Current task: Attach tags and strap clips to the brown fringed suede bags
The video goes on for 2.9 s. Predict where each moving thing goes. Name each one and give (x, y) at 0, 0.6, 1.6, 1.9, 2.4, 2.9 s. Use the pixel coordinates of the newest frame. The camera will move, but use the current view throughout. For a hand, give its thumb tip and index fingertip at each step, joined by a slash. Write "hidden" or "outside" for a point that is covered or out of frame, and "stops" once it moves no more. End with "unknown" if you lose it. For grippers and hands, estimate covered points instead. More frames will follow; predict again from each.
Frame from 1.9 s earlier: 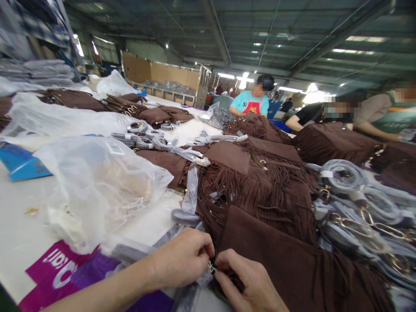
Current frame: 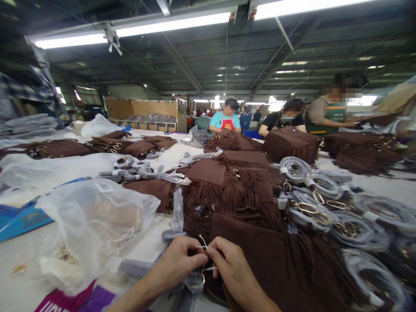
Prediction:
brown paper tag with white string: (203, 250) (203, 257) (210, 245) (197, 239) (166, 267) (167, 259)
left hand: (204, 258)/(202, 265) (201, 254)/(200, 257) (210, 255)/(211, 260) (189, 228)/(189, 236) (164, 231)/(176, 219) (109, 298)/(135, 274)
right hand: (209, 246)/(210, 262) (207, 254)/(210, 259) (210, 260)/(207, 266) (208, 252)/(207, 256) unknown

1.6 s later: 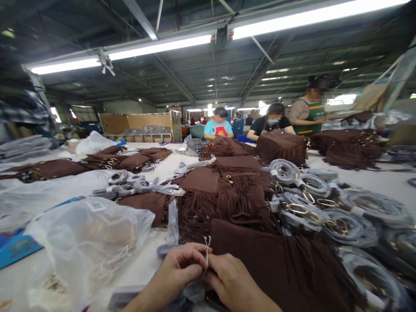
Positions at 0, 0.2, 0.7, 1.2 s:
brown paper tag with white string: (206, 258) (191, 253) (157, 285) (162, 277)
left hand: (205, 269)/(207, 274) (183, 242)/(183, 251) (155, 248)/(167, 234) outside/(128, 298)
right hand: (208, 275)/(205, 281) (205, 266)/(204, 270) unknown

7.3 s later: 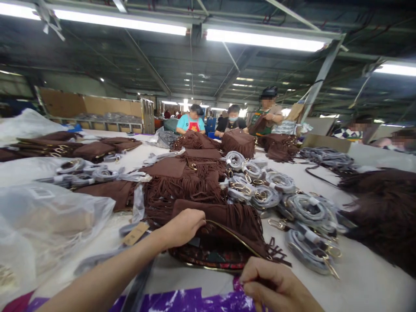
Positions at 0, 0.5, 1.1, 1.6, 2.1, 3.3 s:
brown fringed suede bag: (218, 232) (220, 230) (220, 230) (221, 231) (223, 234) (221, 224)
coiled plastic-wrapped strap with gold clips: hidden (209, 279) (197, 276) (198, 275) (197, 275) hidden
left hand: (204, 222)/(200, 232) (200, 211)/(197, 220) (199, 213)/(198, 221) (193, 234)/(197, 243) (189, 234)/(188, 245) (208, 239)/(202, 244)

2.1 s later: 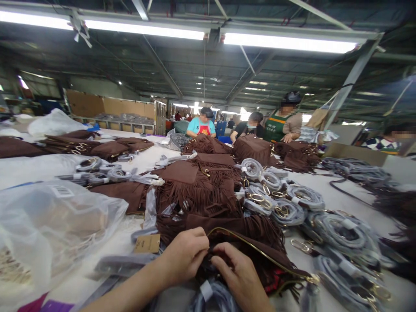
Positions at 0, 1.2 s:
brown fringed suede bag: (244, 253) (243, 242)
left hand: (205, 248)/(204, 260) (228, 258)/(220, 262)
right hand: (214, 256)/(212, 257) (231, 240)/(221, 233)

